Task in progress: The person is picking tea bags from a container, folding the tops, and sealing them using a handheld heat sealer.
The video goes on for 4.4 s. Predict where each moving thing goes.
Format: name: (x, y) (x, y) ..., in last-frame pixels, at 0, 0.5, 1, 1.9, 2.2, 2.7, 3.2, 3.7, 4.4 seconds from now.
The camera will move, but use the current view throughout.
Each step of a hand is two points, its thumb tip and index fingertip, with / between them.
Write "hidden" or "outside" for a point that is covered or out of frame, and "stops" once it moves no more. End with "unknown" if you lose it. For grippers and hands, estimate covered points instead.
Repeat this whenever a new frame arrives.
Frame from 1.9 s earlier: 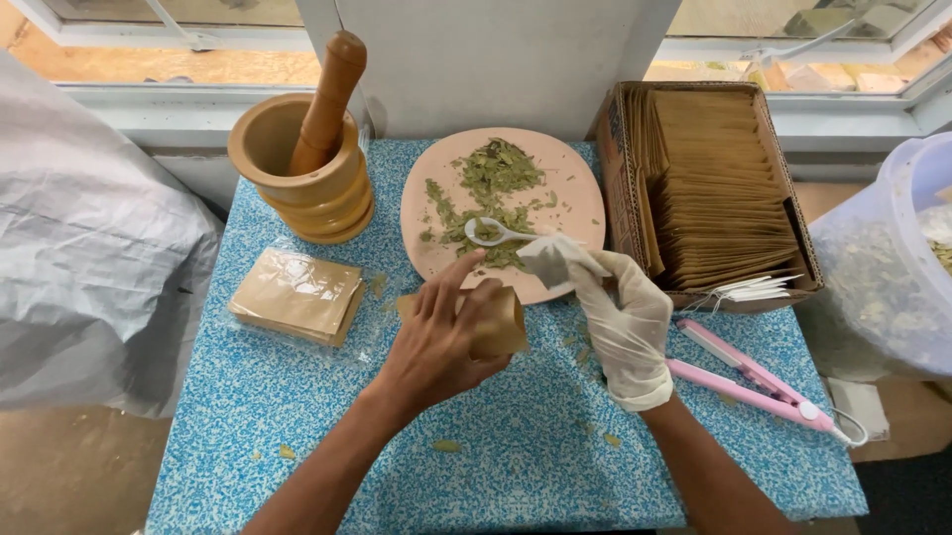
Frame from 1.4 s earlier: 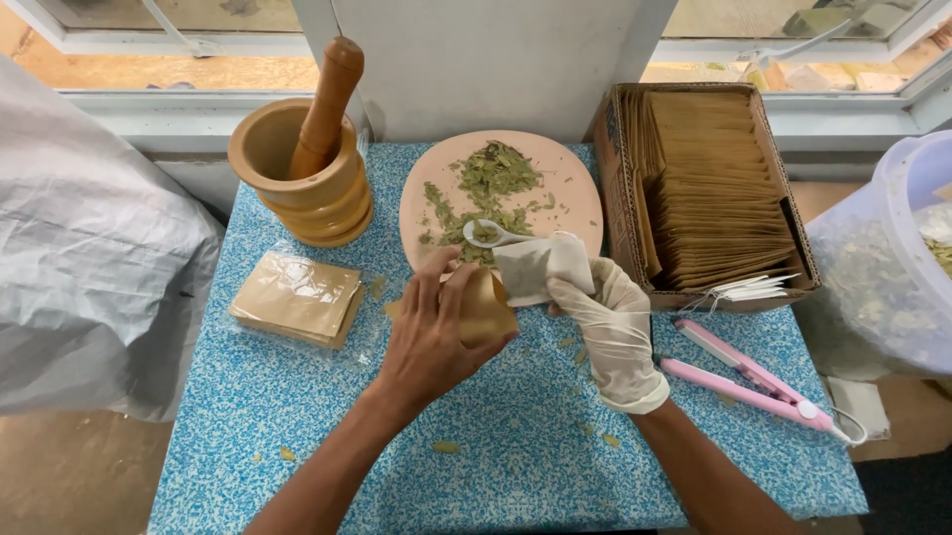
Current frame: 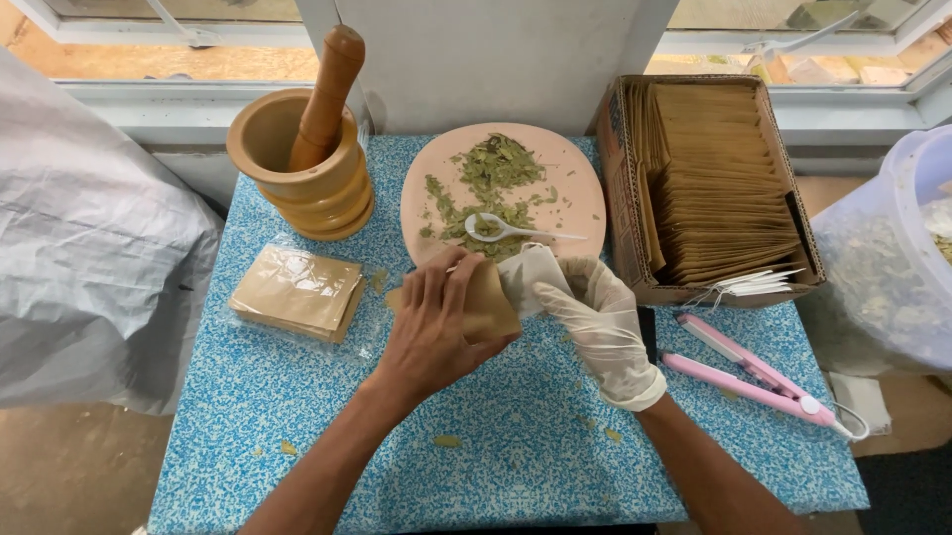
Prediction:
brown paper pouch: (479, 305) (482, 311) (493, 325) (504, 342) (503, 334) (505, 344) (503, 343) (503, 344) (509, 348)
white filled tea bag: (530, 278) (533, 304) (532, 315) hidden hidden hidden hidden hidden hidden
left hand: (514, 334)/(482, 258) (506, 348)/(498, 268) (513, 370)/(514, 287) (526, 390)/(529, 294) (521, 382)/(522, 285) (526, 396)/(529, 294) (524, 393)/(526, 297) (528, 403)/(528, 297) (537, 413)/(535, 298)
right hand: (523, 282)/(542, 264) (535, 298)/(532, 279) (546, 385)/(545, 334) (552, 418)/(511, 340) (544, 390)/(513, 338) (545, 393)/(516, 345) (539, 387)/(513, 342) (561, 381)/(537, 341) (521, 372)/(501, 340)

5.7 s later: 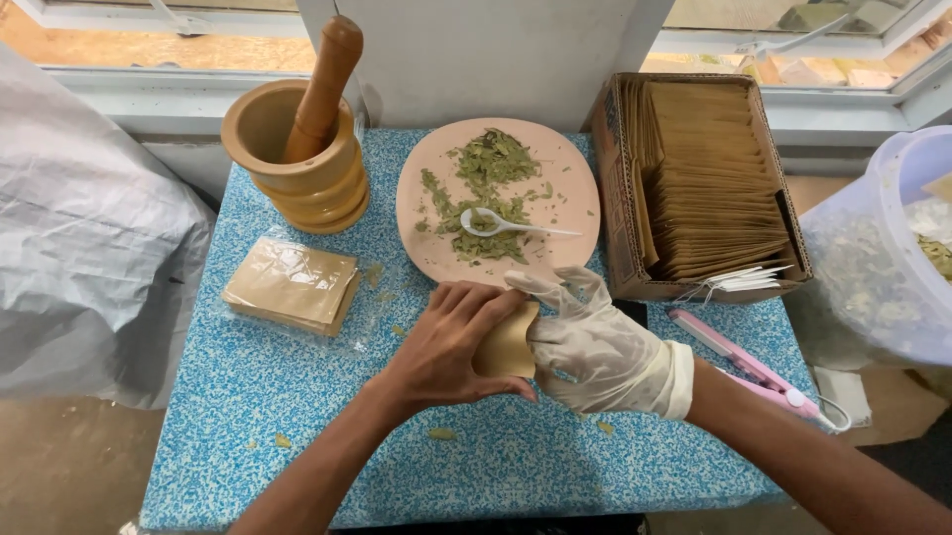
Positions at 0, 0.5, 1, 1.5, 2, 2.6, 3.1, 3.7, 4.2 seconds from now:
brown paper pouch: (504, 342) (502, 341) (495, 330) (495, 334) (496, 338) (499, 334) (503, 337) (491, 318) (482, 298)
left hand: (532, 406)/(529, 294) (531, 404)/(526, 294) (524, 391)/(515, 280) (524, 400)/(521, 285) (522, 408)/(523, 290) (527, 401)/(523, 284) (529, 400)/(526, 286) (521, 378)/(505, 265) (519, 356)/(484, 249)
right hand: (529, 341)/(512, 324) (519, 333)/(501, 323) (539, 311)/(538, 298) (542, 315)/(531, 300) (542, 331)/(524, 319) (547, 347)/(528, 332) (531, 348)/(506, 322) (540, 348)/(508, 312) (466, 317)/(478, 273)

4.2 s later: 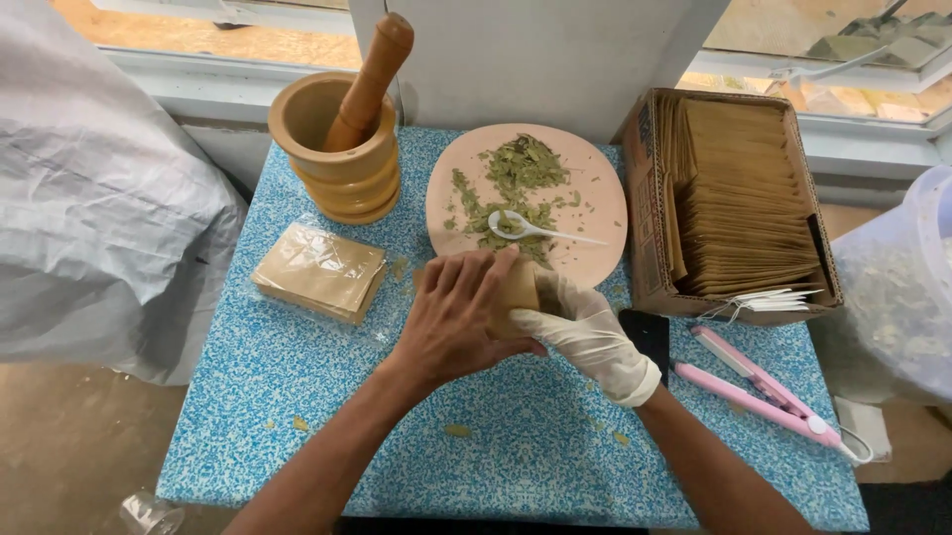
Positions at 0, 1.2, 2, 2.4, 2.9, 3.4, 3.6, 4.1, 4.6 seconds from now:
brown paper pouch: (510, 297) (504, 346) (510, 332) (513, 328) (512, 305) (518, 308) (518, 308) (514, 307) (512, 314)
pink handheld heat sealer: (759, 391) (759, 391) (759, 391) (759, 391) (759, 391) (749, 384) (749, 389) (635, 314) (583, 282)
left hand: (542, 358)/(517, 248) (523, 296)/(515, 307) (515, 296)/(510, 294) (515, 299)/(515, 293) (505, 283)/(506, 278) (508, 291)/(508, 275) (508, 290)/(508, 275) (504, 287)/(505, 274) (514, 287)/(514, 280)
right hand: (494, 315)/(506, 273) (525, 324)/(540, 319) (525, 310)/(536, 307) (532, 310)/(545, 302) (619, 340)/(629, 298) (702, 401)/(732, 341) (714, 410)/(751, 345) (609, 346)/(621, 273) (525, 316)/(561, 258)

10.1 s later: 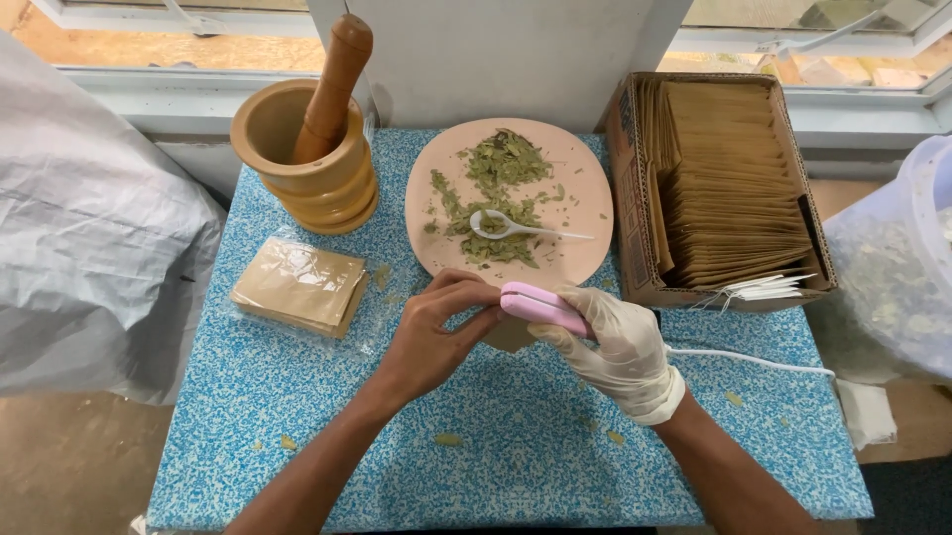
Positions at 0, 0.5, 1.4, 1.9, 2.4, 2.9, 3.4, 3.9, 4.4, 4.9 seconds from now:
pink handheld heat sealer: (553, 311) (553, 309) (573, 298) stops
right hand: (540, 324)/(558, 296) (538, 325)/(560, 295) (558, 310)/(579, 286) (560, 311)/(581, 286) (559, 309)/(577, 287) stops

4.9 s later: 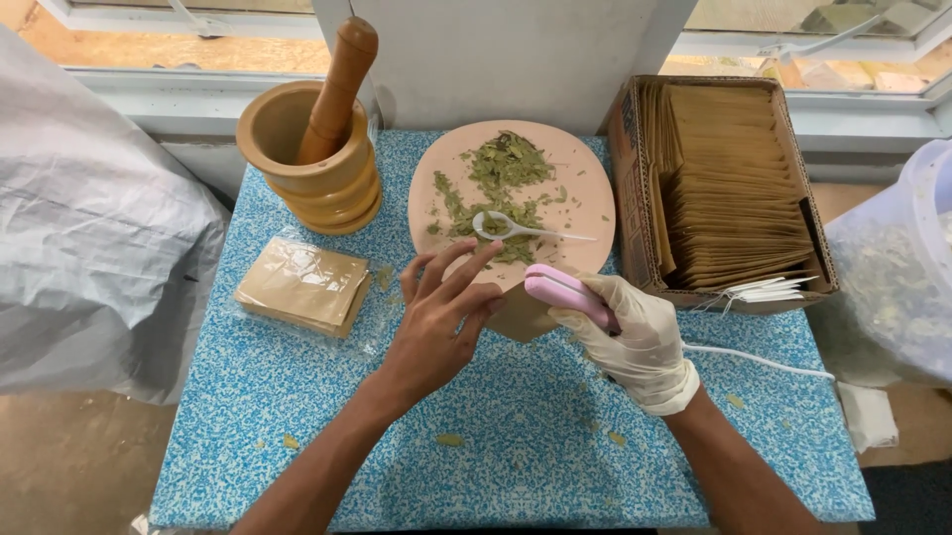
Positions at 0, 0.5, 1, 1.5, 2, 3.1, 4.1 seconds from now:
brown paper pouch: (519, 315) (520, 314) (520, 314) (521, 315) (515, 327) (515, 296) (661, 202)
pink handheld heat sealer: (574, 299) (575, 298) (574, 299) (574, 299) (563, 306) (753, 371) (829, 395)
left hand: (501, 299)/(502, 299) (501, 298)/(502, 298) (502, 297)/(501, 298) (502, 298)/(503, 299) (509, 306)/(511, 303) (487, 294)/(490, 276) (650, 213)/(642, 217)
right hand: (555, 309)/(575, 285) (549, 306)/(574, 280) (553, 311)/(576, 287) (553, 308)/(576, 284) (543, 319)/(570, 292) (728, 382)/(775, 330) (592, 295)/(649, 246)

